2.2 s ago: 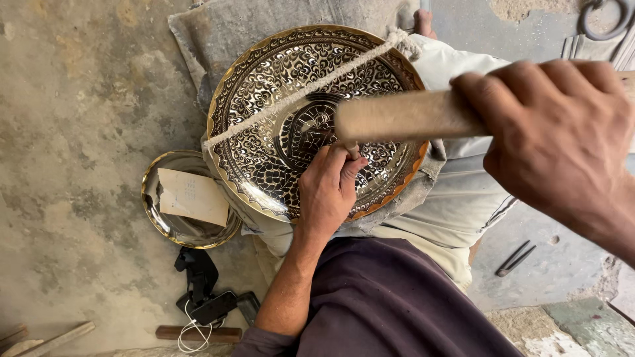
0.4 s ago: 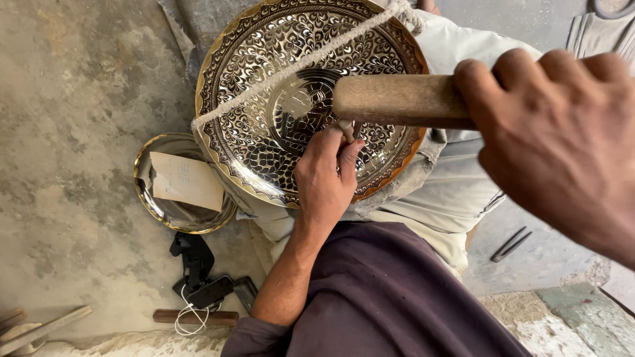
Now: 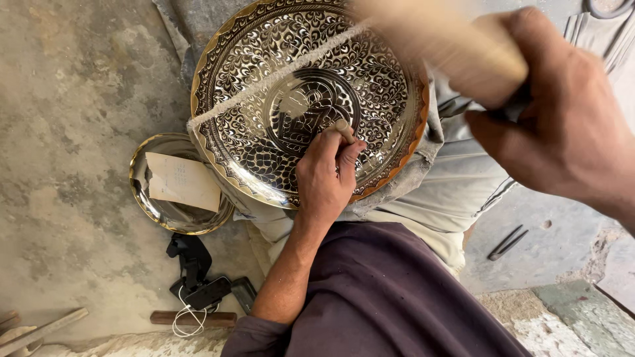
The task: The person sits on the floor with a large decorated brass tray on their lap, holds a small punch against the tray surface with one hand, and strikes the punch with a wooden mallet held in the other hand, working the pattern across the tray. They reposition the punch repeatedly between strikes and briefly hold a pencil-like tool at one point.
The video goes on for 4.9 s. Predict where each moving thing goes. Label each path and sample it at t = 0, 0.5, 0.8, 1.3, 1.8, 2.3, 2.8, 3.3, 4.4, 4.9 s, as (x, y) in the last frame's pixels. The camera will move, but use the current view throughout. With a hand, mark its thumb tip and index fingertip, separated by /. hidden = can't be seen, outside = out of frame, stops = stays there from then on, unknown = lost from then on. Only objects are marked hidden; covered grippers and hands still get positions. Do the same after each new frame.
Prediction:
flat wooden mallet: (501, 74) (494, 83) (496, 72) (509, 63) (495, 91) (519, 106) (538, 116) (534, 118) (515, 134) (517, 131)
small pencil-like punch: (346, 133) (350, 130) (352, 130) (353, 128) (355, 133) (347, 134) (377, 132) (379, 132) (377, 134) (374, 136)
left hand: (363, 141)/(351, 132) (362, 138)/(353, 126) (363, 139)/(355, 127) (364, 139)/(357, 122) (363, 140)/(355, 128) (363, 144)/(353, 137) (381, 149)/(382, 122) (380, 149)/(380, 124) (377, 151)/(383, 126) (372, 153)/(377, 126)
right hand: (474, 109)/(481, 39) (504, 96)/(476, 52) (503, 94)/(484, 35) (496, 87)/(492, 26) (517, 89)/(486, 65) (516, 101)/(490, 70) (529, 131)/(526, 84) (516, 125)/(512, 88) (507, 135)/(503, 102) (496, 137)/(500, 93)

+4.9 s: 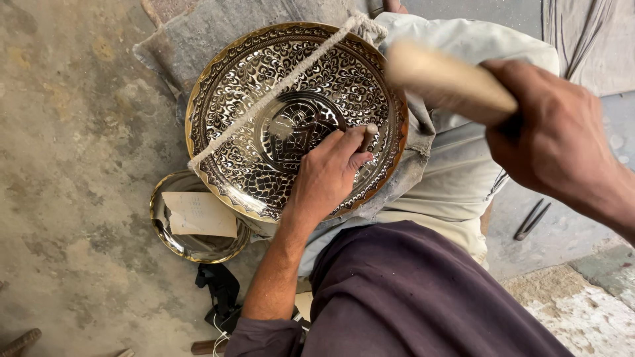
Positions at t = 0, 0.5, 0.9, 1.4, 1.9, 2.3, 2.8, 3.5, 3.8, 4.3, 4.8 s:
flat wooden mallet: (508, 106) (514, 113) (514, 99) (509, 109) (507, 101) (506, 120) (502, 124) (491, 129) (497, 127) (493, 149) (495, 140)
small pencil-like punch: (368, 137) (359, 140) (374, 141) (376, 141) (378, 142) (378, 143) (376, 147) (369, 152) (365, 151) (369, 157) (228, 243)
left hand: (369, 155)/(369, 127) (370, 156)/(362, 138) (377, 159)/(374, 135) (376, 157)/(374, 138) (377, 159)/(378, 131) (376, 158)/(378, 137) (378, 162)/(379, 138) (374, 161)/(370, 142) (373, 162)/(364, 147) (370, 165)/(369, 148) (243, 239)/(224, 229)
right hand: (488, 115)/(483, 71) (514, 127)/(494, 79) (484, 116)/(475, 76) (495, 121)/(476, 83) (479, 125)/(488, 82) (494, 125)/(478, 89) (483, 132)/(485, 88) (475, 130)/(459, 103) (487, 131)/(468, 101) (491, 152)/(469, 120) (472, 155)/(493, 129)

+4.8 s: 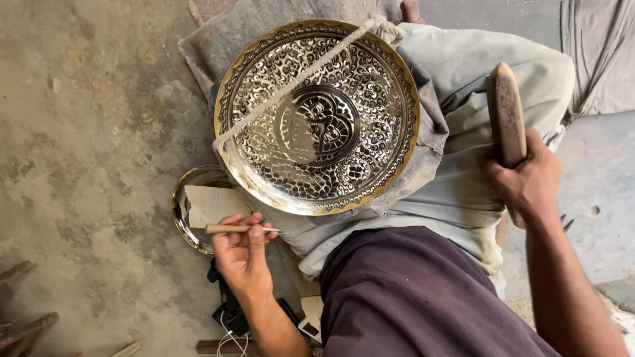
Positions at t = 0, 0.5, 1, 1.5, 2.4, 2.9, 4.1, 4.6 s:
flat wooden mallet: (512, 144) (521, 143) (523, 141) (539, 148) (534, 125) (533, 57) (543, 74) (542, 74)
small pencil-like punch: (241, 229) (246, 240) (260, 230) (267, 210) (328, 170) (372, 127) (379, 128) (382, 127)
left hand: (255, 227)/(238, 216) (264, 237)/(245, 226) (277, 229)/(261, 216) (285, 209)/(268, 197) (350, 173)/(337, 161) (386, 139)/(378, 123) (388, 138)/(384, 119) (391, 139)/(384, 116)
right hand: (488, 158)/(511, 134) (496, 160)/(518, 135) (496, 159)/(519, 135) (502, 180)/(513, 144) (504, 156)/(533, 128) (550, 62)/(531, 16) (524, 92)/(523, 28) (528, 99)/(528, 18)

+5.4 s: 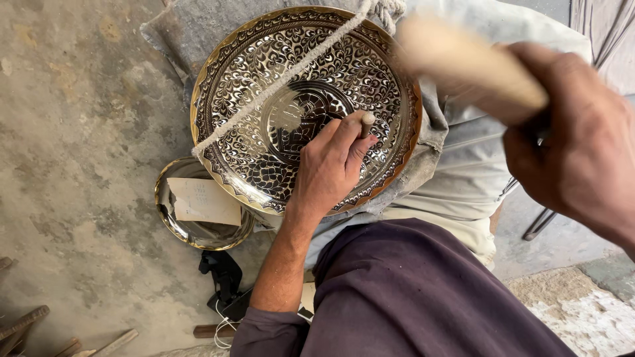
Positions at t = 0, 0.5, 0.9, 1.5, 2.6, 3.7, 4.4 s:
flat wooden mallet: (524, 99) (522, 91) (489, 66) (553, 82) (530, 110) (535, 116) (541, 61)
small pencil-like punch: (366, 126) (348, 130) (350, 124) (373, 122) (377, 125) (380, 126) (355, 116)
left hand: (372, 138)/(368, 114) (361, 135)/(351, 124) (367, 133)/(353, 125) (377, 138)/(374, 110) (379, 141)/(381, 112) (379, 142)/(382, 111) (365, 128)/(360, 106)
right hand: (508, 116)/(498, 55) (534, 104)/(507, 51) (495, 95)/(472, 19) (504, 116)/(529, 62) (512, 121)/(527, 57) (525, 130)/(533, 75) (535, 94)/(504, 44)

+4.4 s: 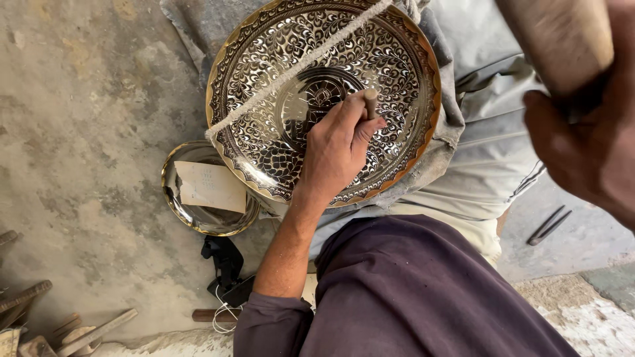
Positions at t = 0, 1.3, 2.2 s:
flat wooden mallet: (568, 55) (577, 109) (543, 131)
small pencil-like punch: (371, 104) (392, 139) (393, 143)
left hand: (381, 117)/(377, 94) (397, 158)/(398, 128) (401, 160)/(400, 137)
right hand: (558, 89)/(532, 35) (576, 123)/(574, 75) (535, 137)/(531, 105)

